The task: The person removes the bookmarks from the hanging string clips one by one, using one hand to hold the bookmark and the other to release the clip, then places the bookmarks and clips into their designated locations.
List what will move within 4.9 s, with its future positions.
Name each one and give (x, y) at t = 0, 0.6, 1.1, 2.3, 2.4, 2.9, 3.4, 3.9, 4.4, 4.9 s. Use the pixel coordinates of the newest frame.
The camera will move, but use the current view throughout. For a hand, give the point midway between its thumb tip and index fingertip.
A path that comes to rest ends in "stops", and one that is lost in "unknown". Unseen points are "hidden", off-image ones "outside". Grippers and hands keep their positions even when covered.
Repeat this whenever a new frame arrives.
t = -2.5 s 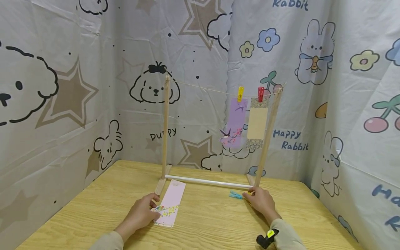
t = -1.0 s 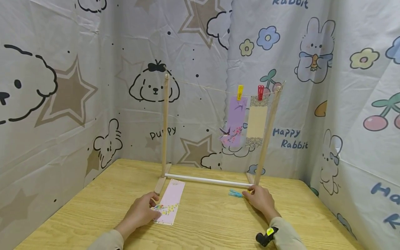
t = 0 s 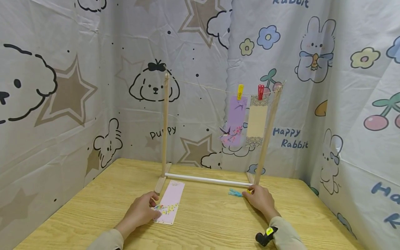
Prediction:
left hand: (161, 205) (161, 206) (160, 206) (163, 200) (164, 200) (166, 197) stops
right hand: (244, 189) (244, 189) (243, 191) (245, 187) (245, 186) (242, 183) (243, 181) (245, 177) (245, 174) (247, 173)

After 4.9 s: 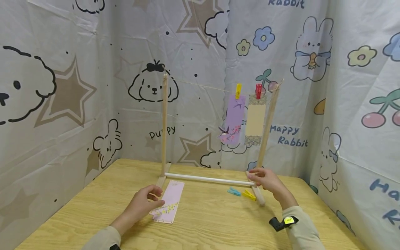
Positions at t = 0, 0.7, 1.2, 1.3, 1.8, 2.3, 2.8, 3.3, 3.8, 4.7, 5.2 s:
left hand: (165, 195) (165, 194) (177, 187) (180, 184) (186, 177) (185, 171) (189, 162) (192, 156) (193, 155) (203, 146) (208, 142)
right hand: (247, 172) (248, 171) (249, 167) (250, 164) (256, 158) (254, 156) (255, 150) (254, 145) (255, 141) (254, 131) (253, 127)

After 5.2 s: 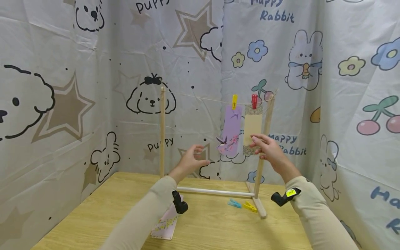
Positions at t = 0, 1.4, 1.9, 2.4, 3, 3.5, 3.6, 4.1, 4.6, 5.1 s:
left hand: (206, 153) (218, 148) (220, 149) (224, 149) (221, 149) stops
right hand: (250, 136) (247, 124) (245, 116) (244, 110) (241, 104) (237, 97) (237, 96) (235, 97) (232, 100) (233, 101)

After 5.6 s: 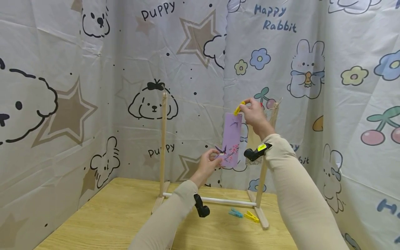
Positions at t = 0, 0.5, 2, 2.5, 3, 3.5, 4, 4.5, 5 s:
purple bird bookmark: (232, 140) (231, 140) (228, 140) (226, 139) (223, 141) (222, 141) (221, 143) (218, 145) (217, 146)
yellow clothespin: (239, 108) (241, 105) (245, 106) (244, 110) (244, 112) (244, 114) (245, 116) (244, 120) (243, 126)
left hand: (221, 156) (220, 155) (217, 156) (215, 155) (212, 156) (210, 158) (209, 160) (207, 161) (205, 162)
right hand: (239, 105) (243, 101) (246, 104) (245, 107) (246, 108) (246, 111) (245, 113) (245, 117) (244, 121)

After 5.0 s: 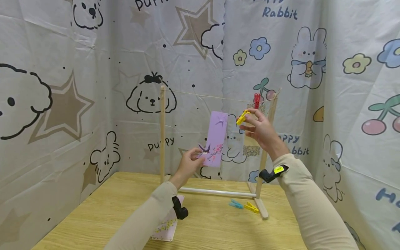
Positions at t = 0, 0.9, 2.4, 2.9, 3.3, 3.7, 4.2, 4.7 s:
purple bird bookmark: (216, 139) (212, 143) (206, 149) (203, 154) (198, 158) (197, 160) (194, 164) (193, 169)
yellow clothespin: (242, 119) (241, 130) (240, 138) (238, 143) (237, 148) (238, 151) (240, 155) (238, 160)
left hand: (204, 155) (200, 158) (193, 164) (190, 169) (185, 173) (184, 175) (182, 178) (181, 183)
right hand: (243, 114) (240, 125) (239, 134) (237, 139) (236, 144) (238, 146) (240, 150) (238, 154)

